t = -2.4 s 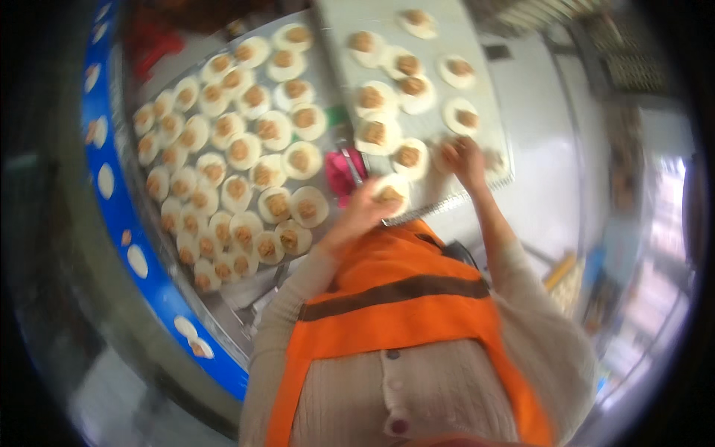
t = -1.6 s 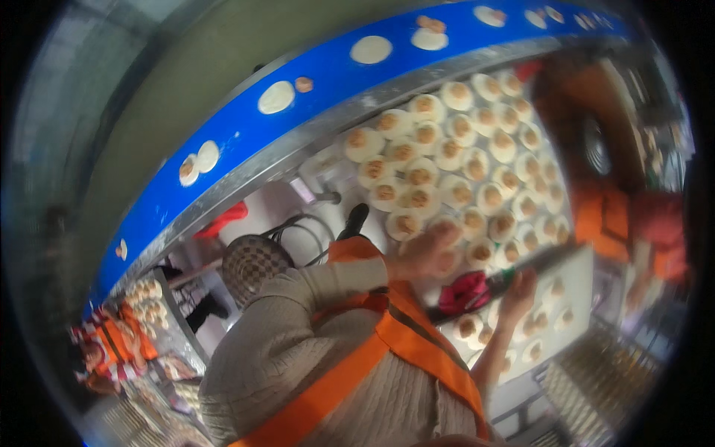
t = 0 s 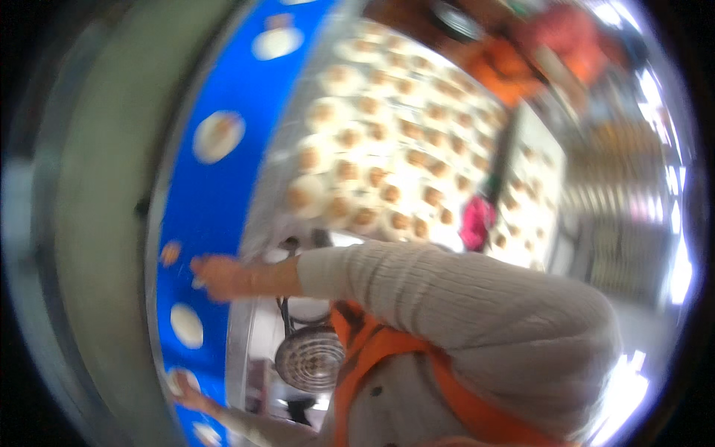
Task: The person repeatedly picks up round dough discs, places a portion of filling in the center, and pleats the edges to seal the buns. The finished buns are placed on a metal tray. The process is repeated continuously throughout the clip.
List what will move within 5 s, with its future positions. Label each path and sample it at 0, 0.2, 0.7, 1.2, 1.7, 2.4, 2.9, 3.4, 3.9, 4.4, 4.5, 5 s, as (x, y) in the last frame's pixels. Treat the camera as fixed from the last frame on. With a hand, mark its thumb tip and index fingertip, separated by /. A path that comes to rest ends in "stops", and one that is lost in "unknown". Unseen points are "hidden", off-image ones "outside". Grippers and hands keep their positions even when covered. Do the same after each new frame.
dough disc with filling: (201, 279) (338, 174) hidden hidden hidden hidden hidden hidden hidden hidden hidden hidden
dough disc with filling: (182, 382) (222, 272) (523, 138) hidden hidden hidden (527, 139) stops
dough disc with filling: hidden (359, 10) (359, 10) (359, 10) (184, 189) (178, 279) (530, 132) hidden hidden hidden hidden hidden
dough disc with filling: (277, 42) (277, 42) (277, 42) (277, 42) (187, 281) (192, 351) (465, 158) hidden hidden hidden hidden hidden
dough disc with filling: hidden hidden hidden outside outside outside outside outside outside (198, 226) (198, 232) (195, 285)
dough disc with filling: hidden hidden hidden outside outside outside outside outside outside (233, 116) (230, 124) (210, 195)
left hand: (177, 372)/(172, 374) (227, 268)/(219, 260) (531, 142)/(517, 127) (445, 102)/(435, 87) (187, 232)/(170, 232) (187, 344)/(183, 350) (436, 171)/(419, 154) (531, 207)/(532, 195) (211, 276)/(194, 284) (224, 227)/(206, 222) (208, 230)/(194, 228) (193, 282)/(180, 286)
right hand: (217, 284)/(205, 268) (326, 190)/(321, 167) (517, 140)/(519, 135) (471, 95)/(469, 83) (210, 175)/(197, 174) (186, 281)/(179, 269) (515, 134)/(513, 129) (538, 160)/(547, 158) (286, 140)/(279, 121) (235, 114)/(233, 102) (228, 121)/(222, 109) (208, 204)/(200, 173)

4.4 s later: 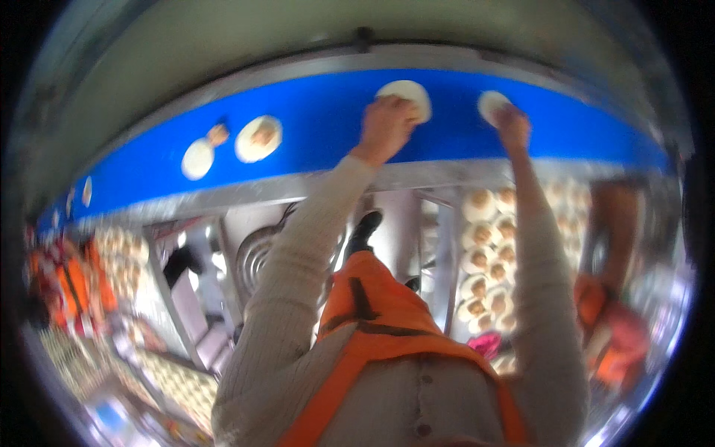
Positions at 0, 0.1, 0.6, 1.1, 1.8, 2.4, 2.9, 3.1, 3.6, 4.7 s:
dough disc with filling: (404, 102) (394, 102) (324, 110) (333, 188) (476, 386) (468, 405) (458, 397) (463, 399) (465, 418) (457, 419)
dough disc with filling: (494, 108) (486, 107) (426, 105) (417, 234) (472, 400) (477, 409) stops
left hand: (412, 128)/(412, 109) (401, 112)/(395, 97) (332, 107)/(314, 93) (328, 179)/(337, 170) (482, 384)/(484, 379) (472, 409)/(478, 402) (455, 397)/(465, 390) (466, 398)/(474, 390) (465, 418)/(473, 412) (458, 415)/(469, 412)
right hand: (494, 109)/(500, 103) (485, 104)/(491, 95) (413, 105)/(436, 89) (409, 230)/(421, 214) (483, 402)/(476, 399) (471, 407)/(471, 403) (462, 405)/(470, 404) (463, 407)/(470, 407) (463, 425)/(469, 426) (459, 424)/(463, 425)

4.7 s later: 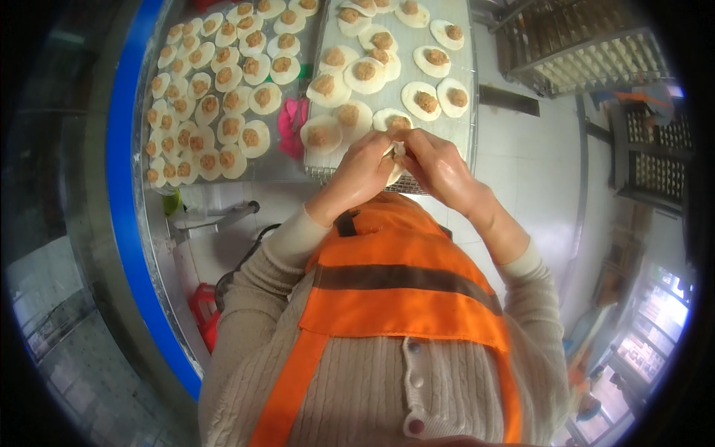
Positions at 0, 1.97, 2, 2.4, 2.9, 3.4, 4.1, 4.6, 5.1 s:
dough disc with filling: (394, 160) (386, 155) (385, 158) (382, 165) (384, 170) (403, 159) (437, 179) (484, 157) (479, 146)
dough disc with filling: (454, 97) (454, 97) (454, 97) (454, 97) (454, 97) (454, 97) (454, 97) (450, 99) (439, 103)
left hand: (393, 157)/(398, 131) (370, 108)/(402, 132) (370, 110)/(402, 134) (372, 119)/(398, 140) (383, 116)/(403, 143) (391, 130)/(400, 137) (432, 142)/(442, 161) (459, 102)/(442, 84) (449, 108)/(433, 88)
right hand: (405, 158)/(405, 150) (401, 156)/(397, 143) (401, 158)/(396, 142) (399, 165)/(397, 152) (401, 178)/(395, 155) (408, 171)/(412, 157) (445, 187)/(449, 176) (471, 168)/(491, 141) (469, 154)/(488, 125)

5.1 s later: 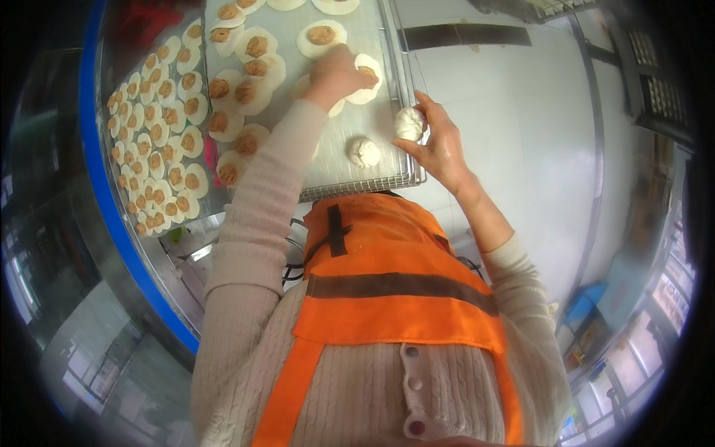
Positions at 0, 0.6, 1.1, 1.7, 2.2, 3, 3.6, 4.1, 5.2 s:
dough disc with filling: (410, 124) (365, 99) (368, 94) (372, 95) (367, 92) (356, 97) stops
dough disc with filling: (362, 78) (287, 114) (281, 170) (279, 179) (297, 179) (278, 188) (275, 199) (273, 192) (272, 185)
left hand: (373, 82)/(351, 63) (287, 119)/(277, 95) (274, 163)/(279, 145) (274, 174)/(278, 158) (294, 175)/(299, 157) (286, 186)/(282, 160) (278, 193)/(274, 164) (271, 182)/(267, 162) (271, 179)/(271, 150)
right hand: (399, 138)/(416, 94) (361, 112)/(366, 80) (387, 161)/(382, 143) (375, 95)/(377, 93) (368, 103)/(367, 76) (285, 188)/(280, 176) (289, 199)/(268, 186) (281, 186)/(273, 181) (281, 183)/(270, 175)

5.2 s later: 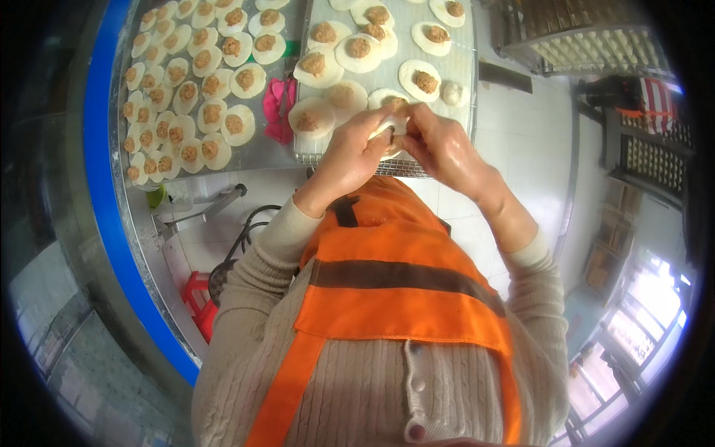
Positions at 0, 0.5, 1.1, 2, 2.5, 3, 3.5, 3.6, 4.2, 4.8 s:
dough disc with filling: (387, 139) (384, 130) (380, 138) (371, 145) (369, 150) (356, 130) (373, 126) (394, 110) (455, 57) (457, 52)
dough disc with filling: (431, 38) (431, 38) (431, 38) (431, 38) (431, 38) (431, 38) (431, 38) (431, 38) (421, 46) (409, 39)
left hand: (388, 132)/(391, 107) (370, 94)/(402, 101) (371, 92)/(393, 110) (351, 89)/(385, 116) (356, 95)/(383, 127) (328, 95)/(359, 116) (358, 85)/(382, 105) (378, 76)/(395, 91) (430, 45)/(404, 35) (412, 31)/(406, 27)
right hand: (412, 136)/(408, 125) (408, 128)/(405, 117) (399, 142)/(393, 125) (392, 150)/(379, 126) (387, 156)/(381, 139) (372, 145)/(375, 121) (385, 136)/(387, 120) (401, 127)/(411, 96) (448, 68)/(457, 46) (457, 83)/(464, 58)

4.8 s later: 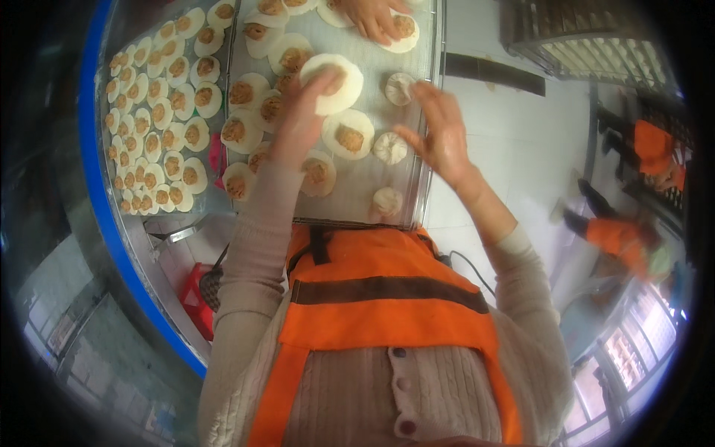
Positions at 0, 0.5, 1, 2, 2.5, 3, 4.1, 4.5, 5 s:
dough disc with filling: (400, 88) (400, 88) (404, 88) (364, 110) stops
dough disc with filling: (332, 84) (303, 166) (299, 184) (300, 207) (281, 214) (287, 208) (284, 202) (282, 207) (273, 207)
left hand: (333, 74)/(335, 62) (304, 161)/(311, 141) (302, 177)/(309, 160) (313, 202)/(313, 175) (296, 201)/(299, 174) (290, 195)/(297, 168) (292, 194)/(288, 157) (293, 192)/(297, 160) (260, 155)/(296, 169)
right hand: (400, 127)/(408, 96) (401, 140)/(405, 116) (405, 98)/(403, 73) (320, 201)/(312, 189) (302, 208)/(288, 196) (313, 200)/(308, 194) (306, 203)/(304, 192) (301, 210)/(292, 204) (301, 208)/(286, 202)

